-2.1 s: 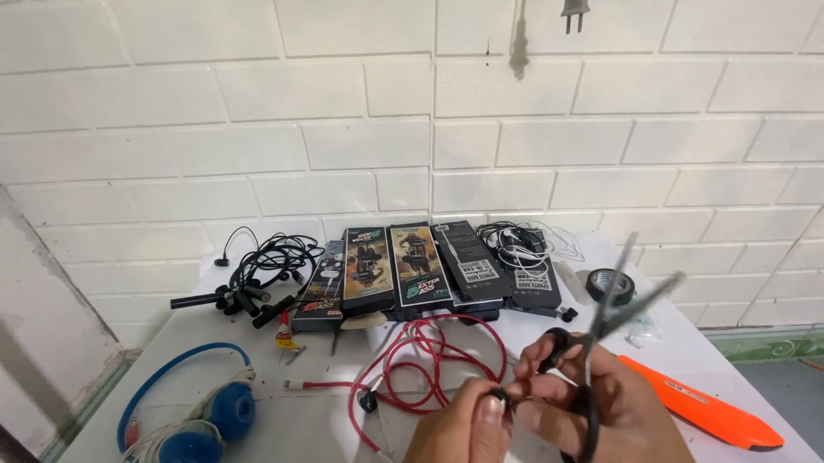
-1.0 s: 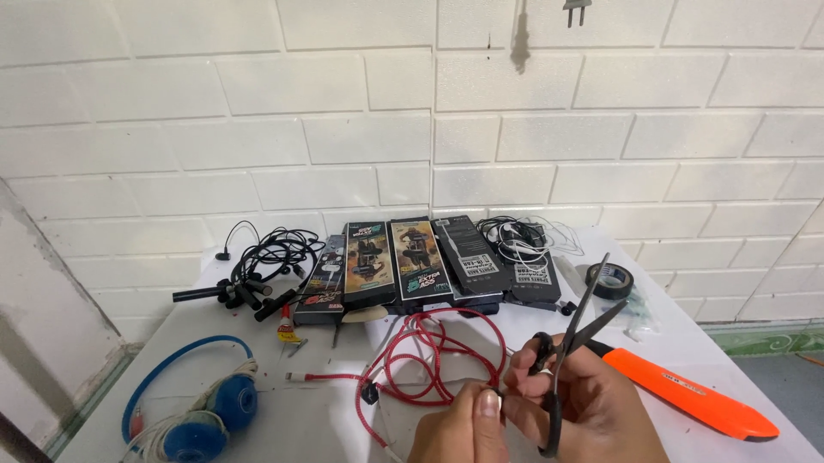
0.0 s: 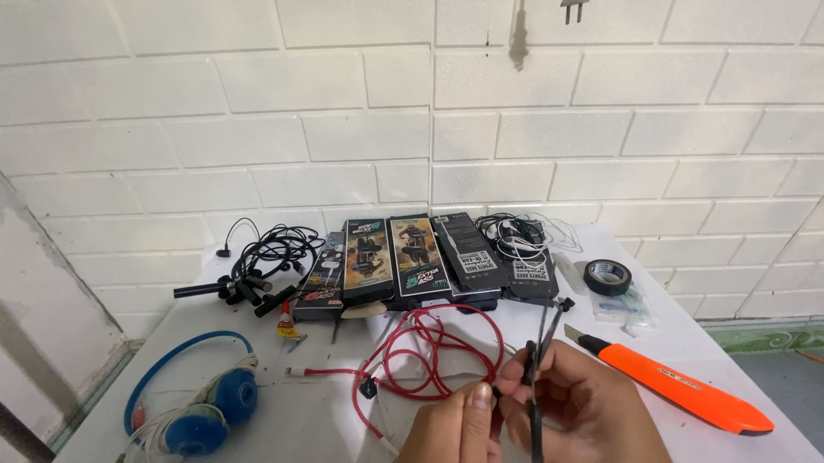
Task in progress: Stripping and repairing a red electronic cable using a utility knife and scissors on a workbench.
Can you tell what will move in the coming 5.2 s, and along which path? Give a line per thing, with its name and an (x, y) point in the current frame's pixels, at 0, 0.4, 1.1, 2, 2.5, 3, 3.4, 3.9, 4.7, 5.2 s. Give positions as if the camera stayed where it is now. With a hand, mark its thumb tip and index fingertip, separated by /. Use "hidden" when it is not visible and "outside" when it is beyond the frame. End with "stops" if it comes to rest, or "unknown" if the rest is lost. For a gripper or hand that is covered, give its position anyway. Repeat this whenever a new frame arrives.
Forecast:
black-handled scissors: (536, 363) (571, 344) (581, 337) (580, 340) (558, 359) (515, 380) (530, 377) (500, 398) (532, 373) (538, 375)
left hand: (482, 383)/(505, 425) (497, 420)/(492, 381) (512, 414)/(506, 375) (510, 413)/(510, 374) (491, 386)/(508, 355) (454, 352)/(462, 388) (468, 367)/(461, 420) (481, 399)/(464, 423) (493, 393)/(482, 424) (490, 394)/(485, 443)
right hand: (497, 397)/(509, 387) (514, 412)/(536, 402) (519, 409)/(559, 404) (522, 404)/(562, 396) (518, 410)/(539, 400) (499, 446)/(539, 378) (495, 419)/(533, 405) (480, 429)/(517, 428) (498, 409)/(521, 400) (498, 412)/(502, 390)

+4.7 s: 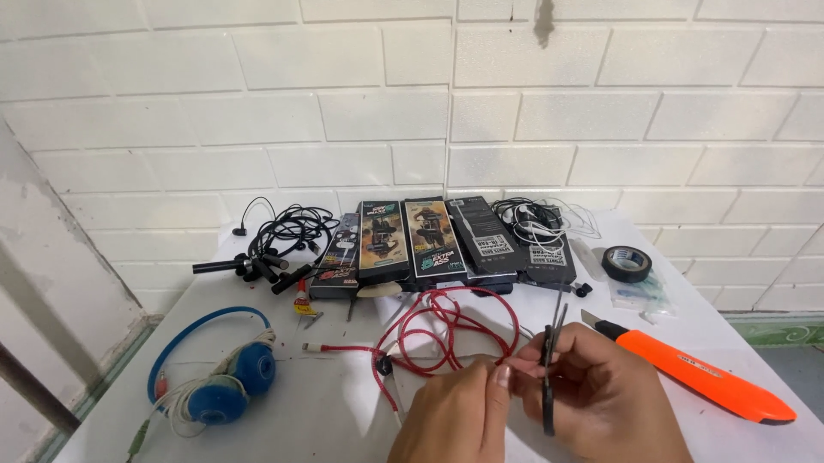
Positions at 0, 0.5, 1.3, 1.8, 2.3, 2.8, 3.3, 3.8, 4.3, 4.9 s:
black-handled scissors: (548, 351) (554, 353) (617, 330) (625, 324) (520, 363) (482, 334) (460, 339) (460, 340) (475, 356) (511, 384)
red cable: (444, 334) (441, 333) (439, 327) (437, 327) (444, 325) (426, 313) (434, 321) (431, 323) (434, 325) (436, 332)
light blue pen-like tool: hidden hidden (605, 417) (605, 417) (605, 417) (605, 417) (621, 393) (689, 307) (644, 349) hidden
left hand: (508, 370)/(496, 400) (507, 369)/(501, 417) (487, 364)/(477, 391) (480, 368)/(496, 391) (566, 406)/(501, 387) (496, 343)/(504, 324) (465, 332)/(443, 362) (464, 330)/(436, 359) (487, 370)/(459, 363) (517, 403)/(497, 383)
right hand: (513, 385)/(537, 377) (513, 388)/(517, 367) (609, 392)/(662, 383) (605, 371)/(597, 353) (533, 438)/(538, 430) (590, 366)/(579, 336) (588, 361)/(582, 381) (658, 306)/(626, 296) (612, 347)/(596, 346) (553, 380)/(545, 385)

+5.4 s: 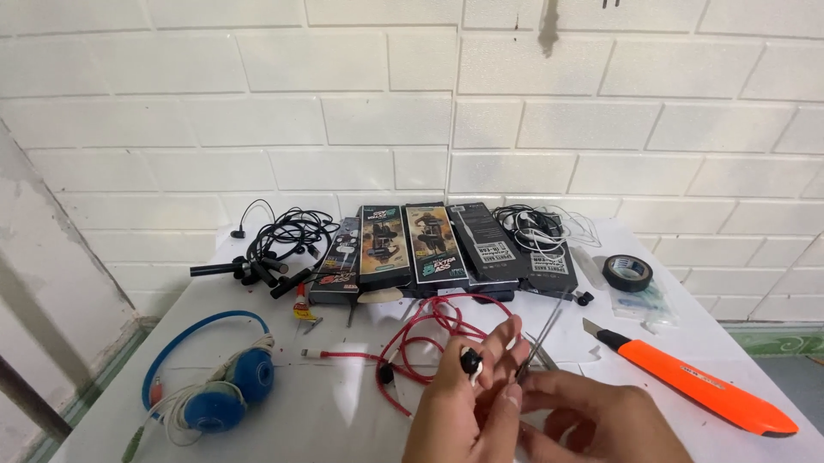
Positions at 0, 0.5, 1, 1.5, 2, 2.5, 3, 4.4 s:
black-handled scissors: (527, 363) (600, 337) (520, 374) (518, 382) (541, 392) (521, 442) (515, 444) (527, 455)
metal tweezers: (543, 358) (543, 358) (543, 358) (543, 358) (543, 358) (543, 358) (543, 358) (523, 378)
left hand: (506, 381)/(489, 387) (463, 355)/(480, 370) (479, 360)/(485, 416) (453, 379)/(446, 394) (478, 377)/(471, 410) (459, 341)/(466, 381) (467, 372)/(469, 392) (484, 370)/(502, 391)
right hand: (525, 432)/(508, 401) (559, 393)/(556, 382) (523, 455)/(553, 380) (534, 452)/(560, 387) (530, 430)/(576, 425) outside (533, 441)/(561, 462) (523, 396)/(519, 392)

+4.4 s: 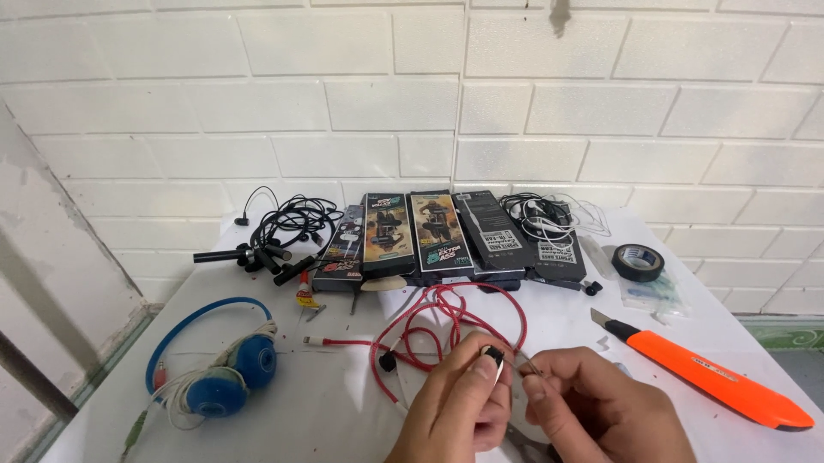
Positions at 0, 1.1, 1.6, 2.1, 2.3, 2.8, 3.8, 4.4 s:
metal tweezers: (536, 370) (539, 370) (550, 375) (561, 403) (560, 412) (561, 427) (572, 392) (565, 404)
left hand: (493, 361)/(511, 383) (510, 378)/(522, 387) (523, 380)/(532, 384) (531, 416)/(522, 423) (525, 429)/(527, 418) (527, 434)/(504, 432) (499, 382)/(499, 397) (514, 401)/(521, 384)
right hand: (531, 388)/(527, 384) (532, 386)/(533, 396) (534, 387)/(527, 385) (554, 421)/(541, 418) (556, 429)/(542, 430) (553, 440)/(535, 440) (571, 400)/(561, 391) (551, 415)/(545, 406)

